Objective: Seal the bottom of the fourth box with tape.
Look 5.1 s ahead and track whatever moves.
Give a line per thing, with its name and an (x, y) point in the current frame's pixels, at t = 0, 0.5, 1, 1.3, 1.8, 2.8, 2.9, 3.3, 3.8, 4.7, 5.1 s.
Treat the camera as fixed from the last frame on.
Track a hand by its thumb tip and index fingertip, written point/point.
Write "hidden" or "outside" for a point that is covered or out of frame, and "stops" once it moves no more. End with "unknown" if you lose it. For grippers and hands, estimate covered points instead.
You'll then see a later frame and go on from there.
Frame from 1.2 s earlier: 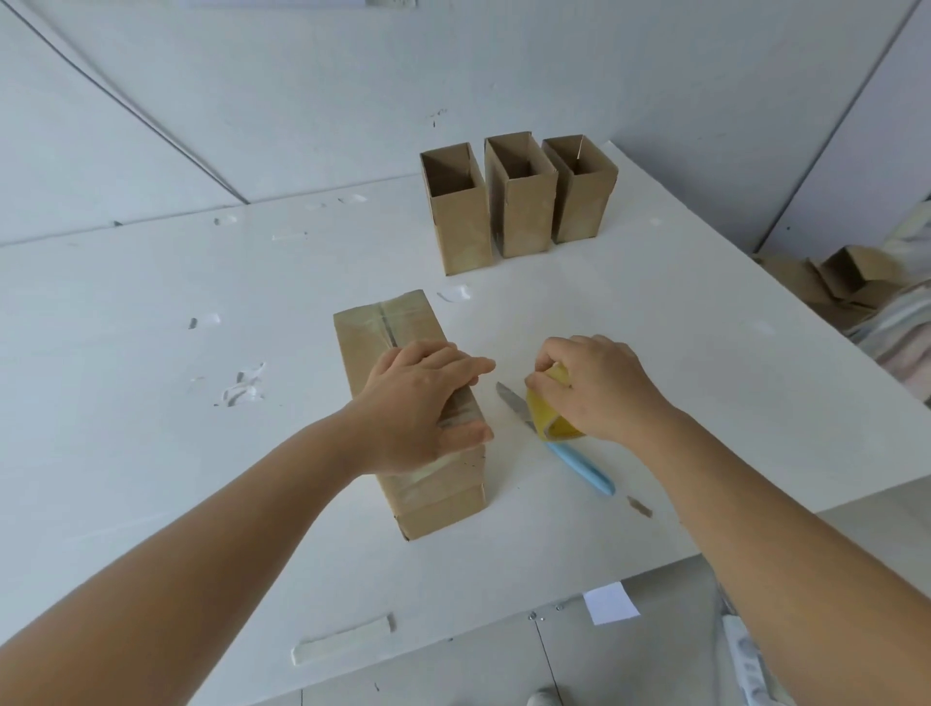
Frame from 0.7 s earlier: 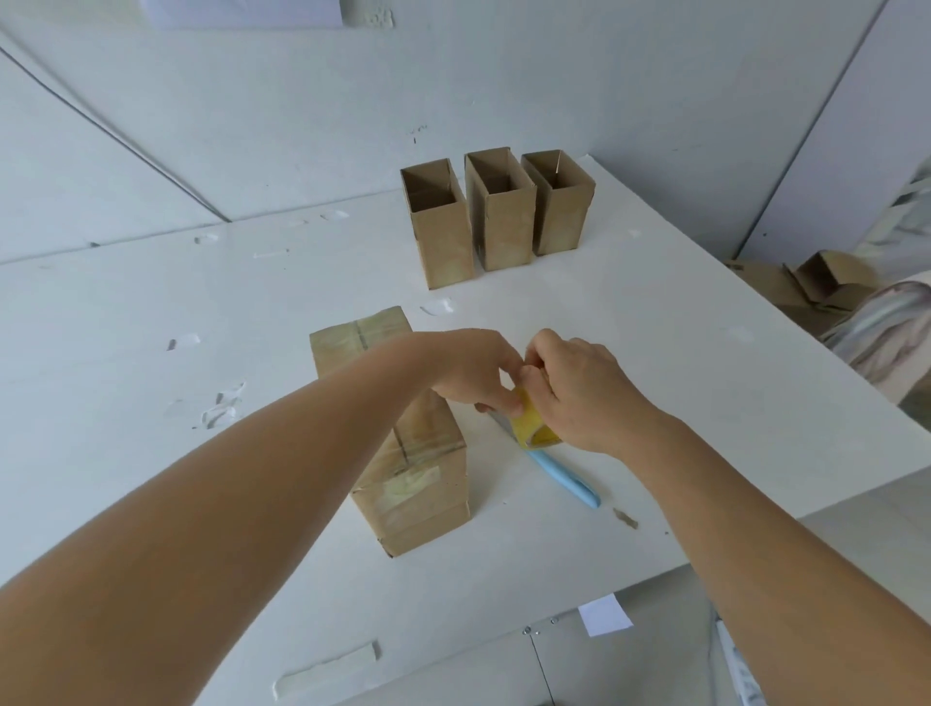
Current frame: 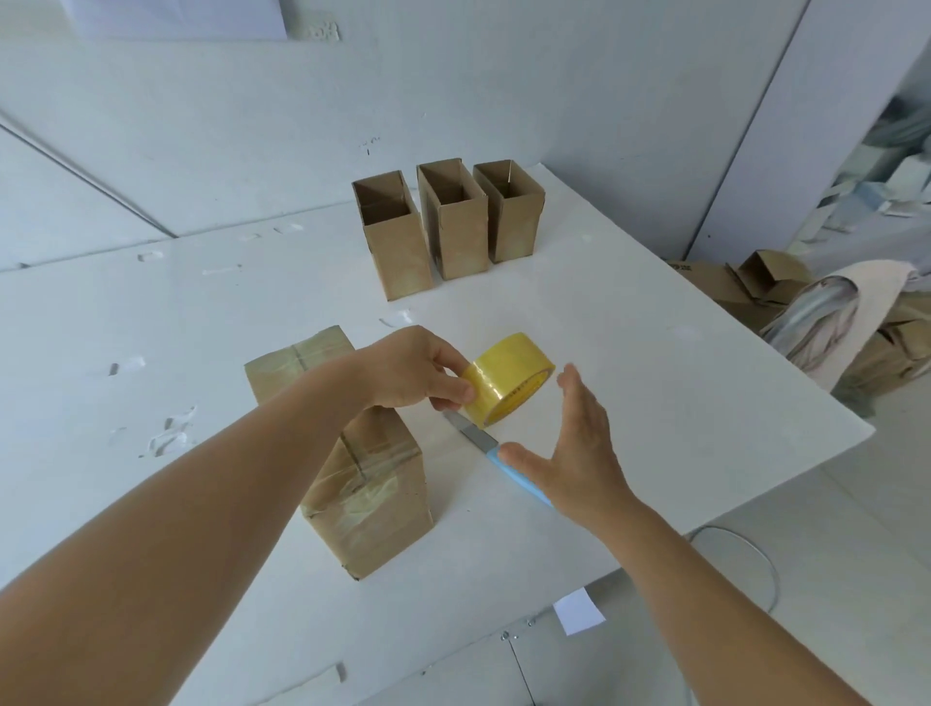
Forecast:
yellow tape roll: (506, 378) (499, 374) (502, 372) (493, 373) (487, 382) (480, 354) (479, 357) (431, 292) (392, 310) (382, 311) (384, 311)
knife with blue handle: (496, 453) (495, 456) (550, 484) (542, 479) (493, 454) (524, 479) stops
left hand: (475, 393)/(479, 393) (472, 387)/(475, 386) (474, 381)/(478, 380) (468, 388)/(469, 389) (464, 400)/(467, 394) (464, 375)/(463, 370) (463, 380)/(465, 374) (425, 330)/(428, 323) (393, 342)/(393, 332) stops
right hand: (498, 443)/(566, 363) (521, 467)/(499, 435) (555, 478)/(527, 453) (552, 457)/(502, 406) (519, 444)/(467, 405) (412, 400)/(393, 430) (415, 400)/(395, 421) (407, 413)/(406, 435) (421, 461)/(421, 465) (387, 416)/(377, 399) (421, 400)/(405, 396)

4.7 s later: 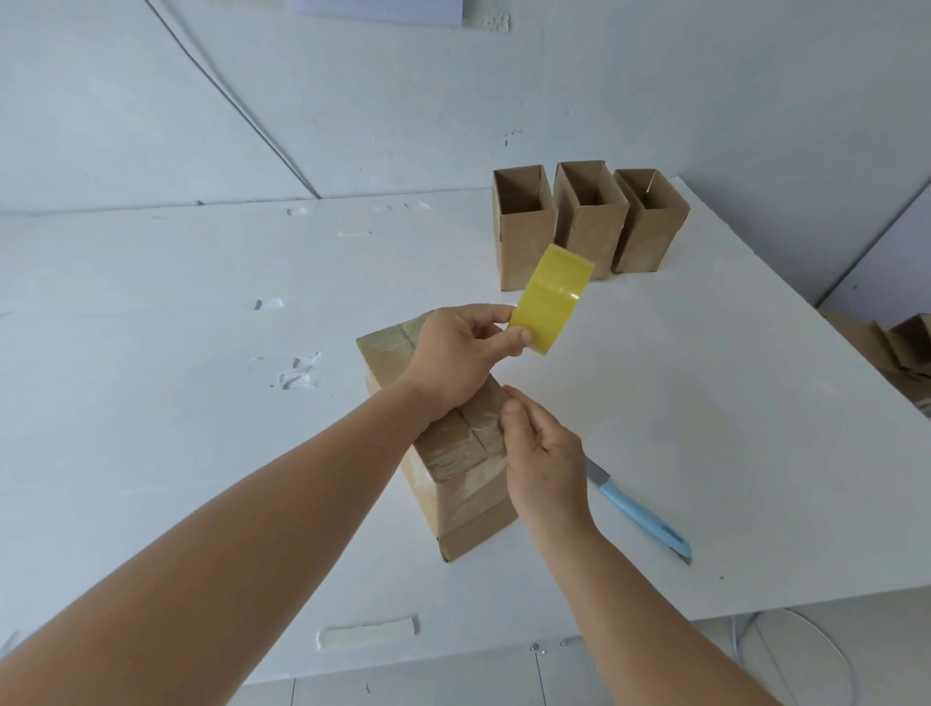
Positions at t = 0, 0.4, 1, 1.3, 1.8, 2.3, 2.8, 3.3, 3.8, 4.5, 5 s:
brown cardboard box: (448, 441) (448, 441) (448, 441) (448, 441) (448, 441) (448, 441) (442, 440) (439, 441) (430, 373) (435, 311) (438, 301)
yellow tape roll: (551, 298) (552, 302) (602, 307) (614, 328) (619, 372) (664, 445) stops
left hand: (532, 328)/(536, 320) (533, 329)/(538, 319) (592, 331)/(594, 318) (611, 337)/(564, 348) (562, 426)/(536, 399) (522, 464)/(507, 399) (456, 473)/(404, 391) (410, 453)/(377, 406) (393, 439)/(378, 374) (419, 392)/(377, 339) (390, 361)/(385, 313)
right hand: (511, 401)/(500, 382) (547, 393)/(532, 385) (605, 347)/(609, 358) (625, 350)/(634, 372) (648, 393)/(635, 394) (615, 436)/(615, 423) (494, 421)/(485, 375) (490, 427)/(483, 387) (479, 428)/(454, 378) (455, 321)/(466, 323) (436, 363)/(450, 372)

